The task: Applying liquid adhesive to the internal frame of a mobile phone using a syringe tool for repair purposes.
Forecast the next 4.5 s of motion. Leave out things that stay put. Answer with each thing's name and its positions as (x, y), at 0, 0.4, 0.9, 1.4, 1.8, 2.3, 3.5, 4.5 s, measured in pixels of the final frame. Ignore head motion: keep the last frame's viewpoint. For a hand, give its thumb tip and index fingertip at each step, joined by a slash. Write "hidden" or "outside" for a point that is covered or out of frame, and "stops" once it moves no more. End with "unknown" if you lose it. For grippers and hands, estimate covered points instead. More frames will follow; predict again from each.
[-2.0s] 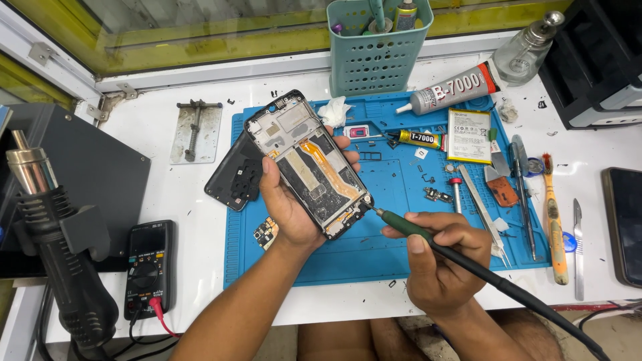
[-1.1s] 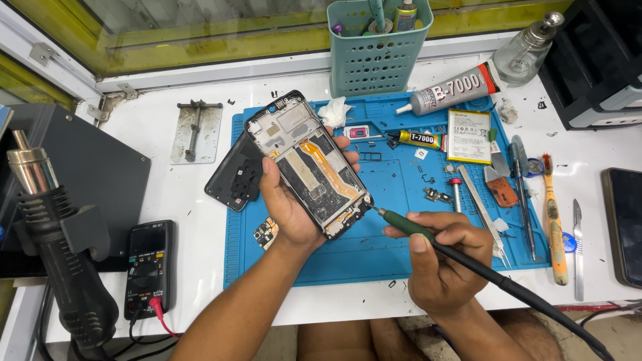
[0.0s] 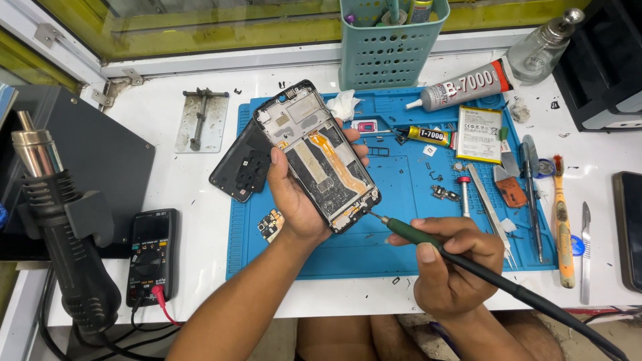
green and black soldering iron: (472, 267) (464, 271) (457, 273) (456, 271) (457, 271) (456, 271) (447, 272) (441, 275)
left hand: (275, 151)/(338, 121) (271, 150)/(333, 122) (267, 144)/(329, 121) (266, 144)/(329, 122) (267, 144)/(330, 121) (268, 144)/(330, 121) (266, 145)/(324, 119) (264, 144)/(322, 121)
right hand: (428, 245)/(452, 244) (419, 249)/(442, 248) (413, 252)/(438, 251) (410, 250)/(433, 247) (411, 247)/(433, 246) (411, 248)/(433, 247) (404, 248)/(425, 249) (400, 251)/(420, 255)

